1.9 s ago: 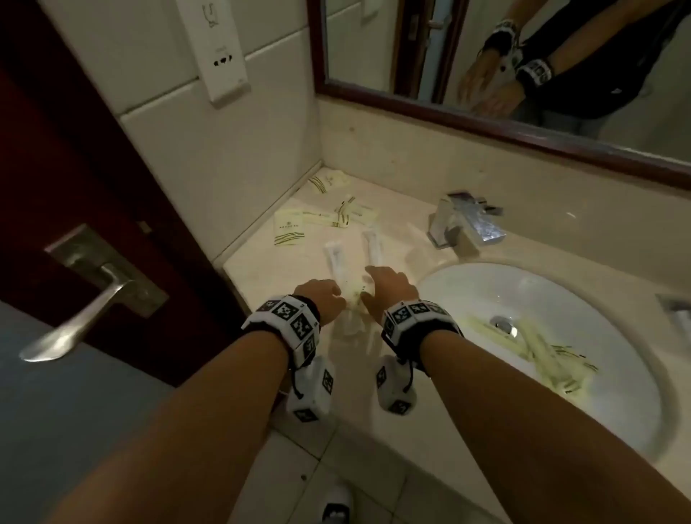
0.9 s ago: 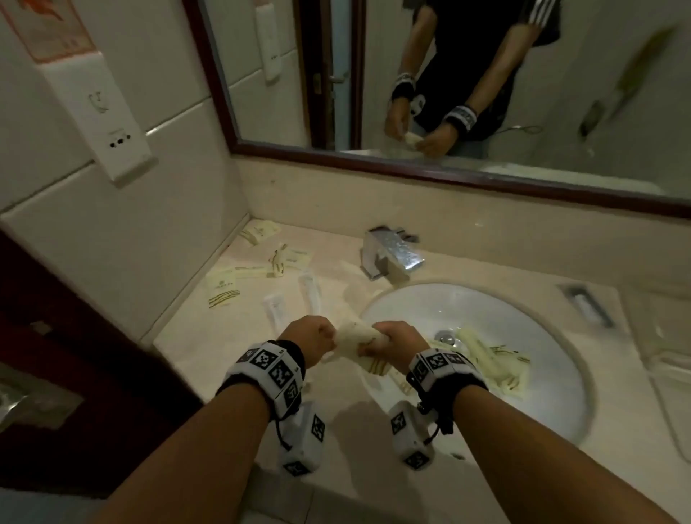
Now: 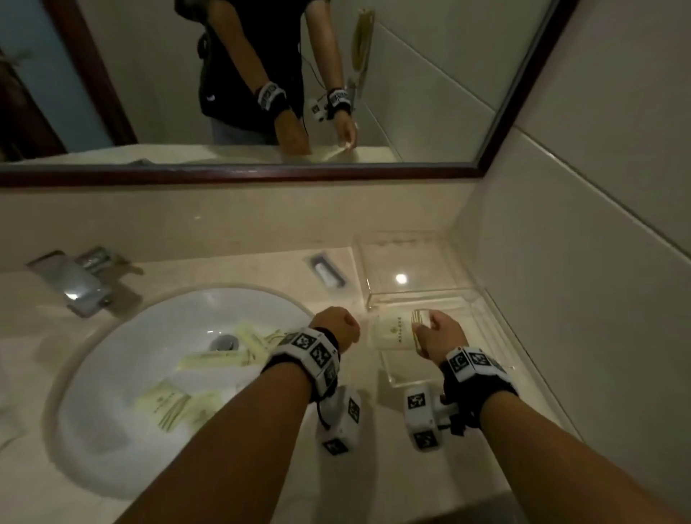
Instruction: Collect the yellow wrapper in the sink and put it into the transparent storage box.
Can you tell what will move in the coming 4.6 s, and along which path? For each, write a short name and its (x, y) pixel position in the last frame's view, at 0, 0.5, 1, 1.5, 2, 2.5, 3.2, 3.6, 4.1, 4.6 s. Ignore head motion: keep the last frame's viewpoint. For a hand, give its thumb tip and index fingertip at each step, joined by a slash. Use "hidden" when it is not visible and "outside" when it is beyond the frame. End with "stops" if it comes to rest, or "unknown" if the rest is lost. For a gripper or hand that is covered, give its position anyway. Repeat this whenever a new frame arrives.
yellow striped wrapper: (201, 411) (201, 411) (201, 411) (201, 411) (201, 411) (201, 411) (199, 431) (189, 401) (291, 341) (414, 332)
left hand: (355, 333)/(356, 336) (355, 326)/(357, 332) (345, 336)/(351, 341) (293, 341)/(293, 349) (111, 398)/(128, 389) (65, 415)/(90, 404) (77, 398)/(97, 390) (128, 399)/(122, 385) (258, 337)/(243, 340) (388, 324)/(399, 325)
right hand: (415, 323)/(412, 318) (417, 312)/(429, 299) (413, 325)/(411, 321) (387, 323)/(390, 310) (231, 381)/(229, 379) (188, 421)/(204, 388) (203, 419)/(215, 386) (187, 402)/(197, 391) (313, 335)/(309, 345) (438, 334)/(441, 325)

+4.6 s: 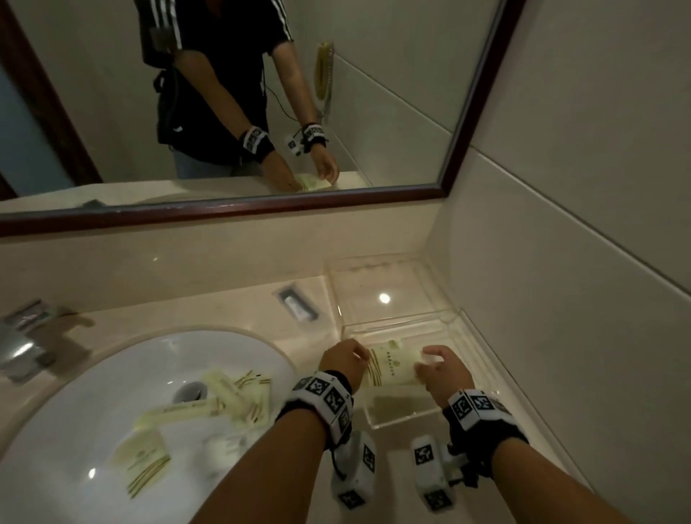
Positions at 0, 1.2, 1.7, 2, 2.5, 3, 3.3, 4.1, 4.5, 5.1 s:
yellow striped wrapper: (392, 364) hidden (392, 349) (392, 349) (392, 349) (392, 349) (392, 349) hidden hidden hidden
yellow striped wrapper: (142, 459) (142, 459) (142, 459) (142, 459) (147, 466) (146, 439) (202, 391) (387, 350) (389, 351) (373, 355)
left hand: (362, 360)/(373, 360) (303, 359)/(287, 347) (124, 441)/(113, 420) (77, 487)/(75, 441) (128, 455)/(123, 436) (121, 435)/(123, 437) (173, 397)/(155, 404) (367, 358)/(373, 347) (367, 350)/(372, 341) (354, 346)/(347, 343)
right hand: (416, 365)/(418, 354) (355, 351)/(356, 346) (189, 427)/(211, 410) (133, 466)/(166, 428) (154, 457)/(182, 416) (155, 447)/(152, 445) (222, 384)/(240, 369) (409, 353)/(399, 347) (407, 352)/(396, 345) (383, 344)/(374, 339)

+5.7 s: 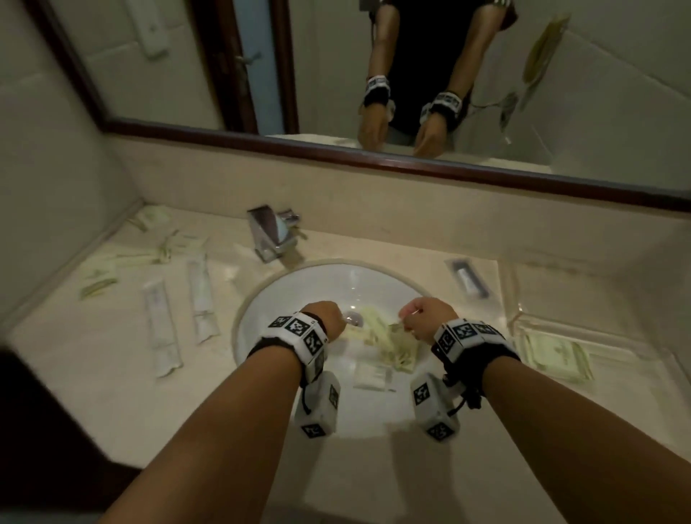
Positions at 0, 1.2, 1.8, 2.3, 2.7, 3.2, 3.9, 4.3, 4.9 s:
yellow striped wrapper: (403, 348) (395, 341) (394, 309) (567, 348) (581, 366) (548, 357) (558, 355) stops
left hand: (344, 317)/(335, 317) (333, 326)/(330, 330) (376, 319)/(375, 315) (539, 330)/(526, 332) (559, 344)/(549, 347) (527, 334)/(524, 331) (450, 310)/(431, 288) (349, 311)/(334, 293) (337, 326)/(329, 321)
right hand: (405, 314)/(401, 319) (387, 349)/(401, 345) (390, 306)/(397, 306) (590, 354)/(599, 366) (609, 370)/(617, 378) (572, 357)/(597, 374) (469, 317)/(478, 311) (380, 334)/(393, 317) (374, 354)/(383, 338)

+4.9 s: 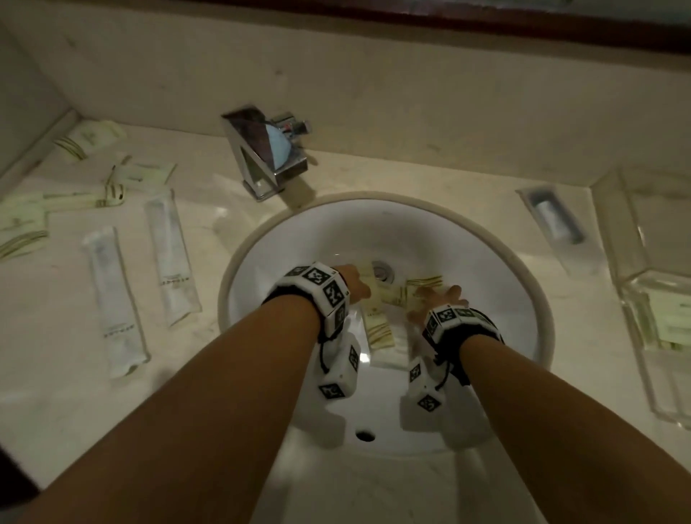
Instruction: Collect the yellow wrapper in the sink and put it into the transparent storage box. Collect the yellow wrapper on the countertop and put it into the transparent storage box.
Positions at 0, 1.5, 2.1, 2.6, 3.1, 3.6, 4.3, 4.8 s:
yellow striped wrapper: (424, 294) outside outside outside stops
left hand: (365, 289)/(353, 280) outside (677, 318)/(666, 299) outside/(645, 269) (292, 269)/(276, 250) outside outside outside/(7, 196)
right hand: (412, 320)/(422, 296) outside outside outside (401, 269)/(397, 257) (100, 232)/(127, 228) (140, 188)/(151, 153) (136, 175)/(153, 173)

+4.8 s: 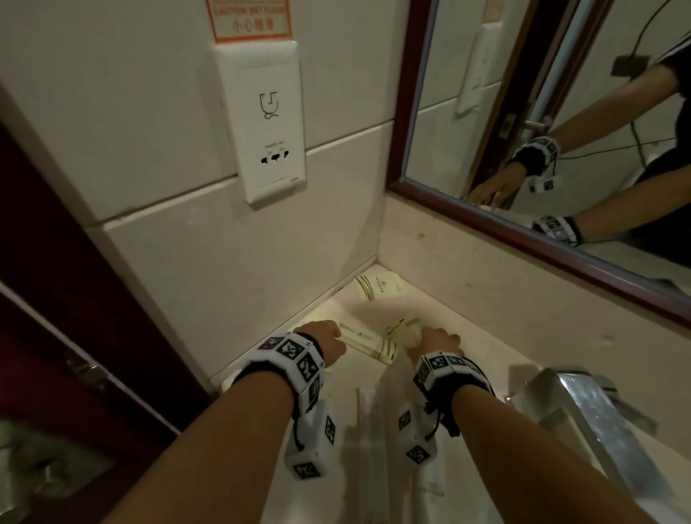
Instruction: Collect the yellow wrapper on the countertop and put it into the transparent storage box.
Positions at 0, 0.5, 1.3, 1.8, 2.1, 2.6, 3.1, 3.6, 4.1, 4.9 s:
yellow striped wrapper: (407, 333) (423, 356) hidden hidden hidden hidden hidden hidden hidden hidden
left hand: (342, 343)/(336, 331) (401, 342)/(385, 355) outside unknown
right hand: (414, 343)/(422, 341) (419, 372)/(436, 364) unknown

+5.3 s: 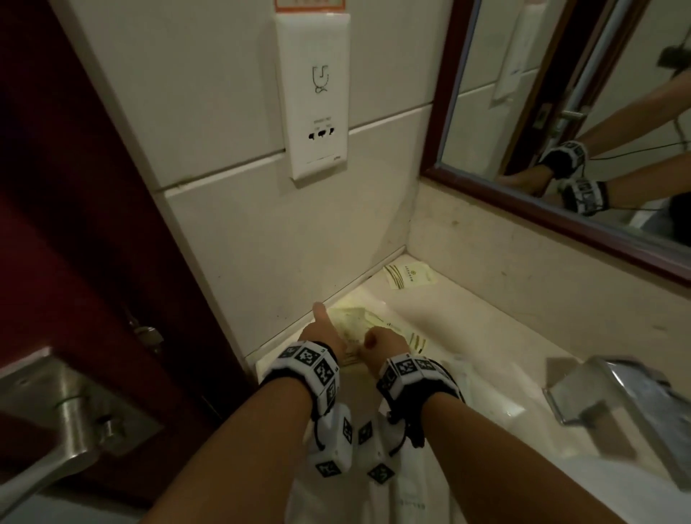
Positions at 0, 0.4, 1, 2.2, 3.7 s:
yellow striped wrapper: (348, 330) (438, 400) hidden hidden hidden
left hand: (337, 333)/(317, 305) (403, 371)/(392, 364) outside unknown
right hand: (360, 349)/(369, 351) (475, 405)/(479, 387) unknown

